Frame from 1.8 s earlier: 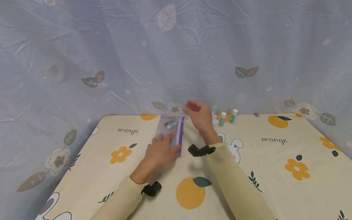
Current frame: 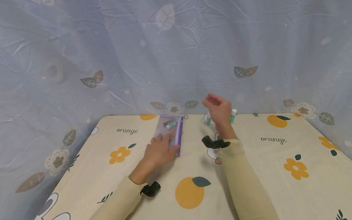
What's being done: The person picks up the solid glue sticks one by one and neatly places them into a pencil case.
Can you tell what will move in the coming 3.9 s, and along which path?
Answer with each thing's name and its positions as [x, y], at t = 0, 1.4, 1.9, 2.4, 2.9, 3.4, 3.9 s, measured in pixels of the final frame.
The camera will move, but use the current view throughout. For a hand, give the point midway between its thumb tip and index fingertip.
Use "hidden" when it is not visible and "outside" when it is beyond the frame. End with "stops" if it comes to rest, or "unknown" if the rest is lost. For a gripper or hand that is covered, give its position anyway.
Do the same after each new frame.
right hand: [205, 98] [224, 95] [232, 95] [237, 96] [238, 100] [237, 104] [236, 108]

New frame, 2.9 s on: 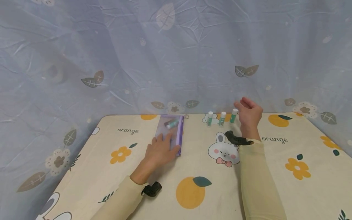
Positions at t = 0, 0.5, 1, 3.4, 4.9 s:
green glue stick with white cap: [234, 116] [234, 116] [233, 116] [233, 116] [233, 104]
right hand: [238, 99] [238, 104] [236, 107] [232, 114] [232, 101]

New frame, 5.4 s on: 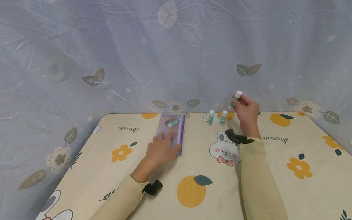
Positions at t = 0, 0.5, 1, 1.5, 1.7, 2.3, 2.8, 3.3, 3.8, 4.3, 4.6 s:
green glue stick with white cap: [235, 100] [235, 97] [234, 97] [230, 96] [228, 97] [221, 97] [217, 97] [217, 97] [213, 99] [209, 100] [207, 100]
right hand: [234, 96] [233, 94] [233, 94] [228, 94] [226, 95] [219, 95] [215, 95] [215, 95] [211, 97] [206, 98] [204, 98]

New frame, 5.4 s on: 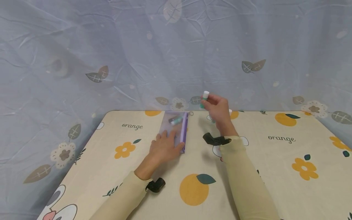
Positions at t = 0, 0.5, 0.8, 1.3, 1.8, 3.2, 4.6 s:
green glue stick with white cap: [204, 100] [201, 101] [198, 102] [196, 102] [194, 107] [191, 117] [186, 121]
right hand: [202, 99] [199, 100] [196, 100] [194, 102] [192, 106] [189, 115] [184, 121]

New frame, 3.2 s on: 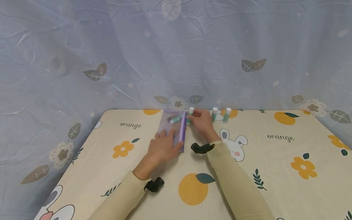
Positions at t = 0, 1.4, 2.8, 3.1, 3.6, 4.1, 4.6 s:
green glue stick with white cap: [190, 116] [185, 119] [175, 124] stops
right hand: [188, 113] [184, 120] [184, 119] [185, 119] [187, 112] [187, 104] [188, 100]

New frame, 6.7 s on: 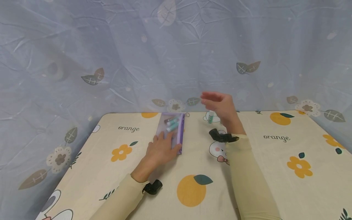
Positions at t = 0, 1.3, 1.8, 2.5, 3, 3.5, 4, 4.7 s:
right hand: [202, 97] [222, 91] [223, 90] [223, 95] [222, 101] [222, 107] [222, 107] [223, 110]

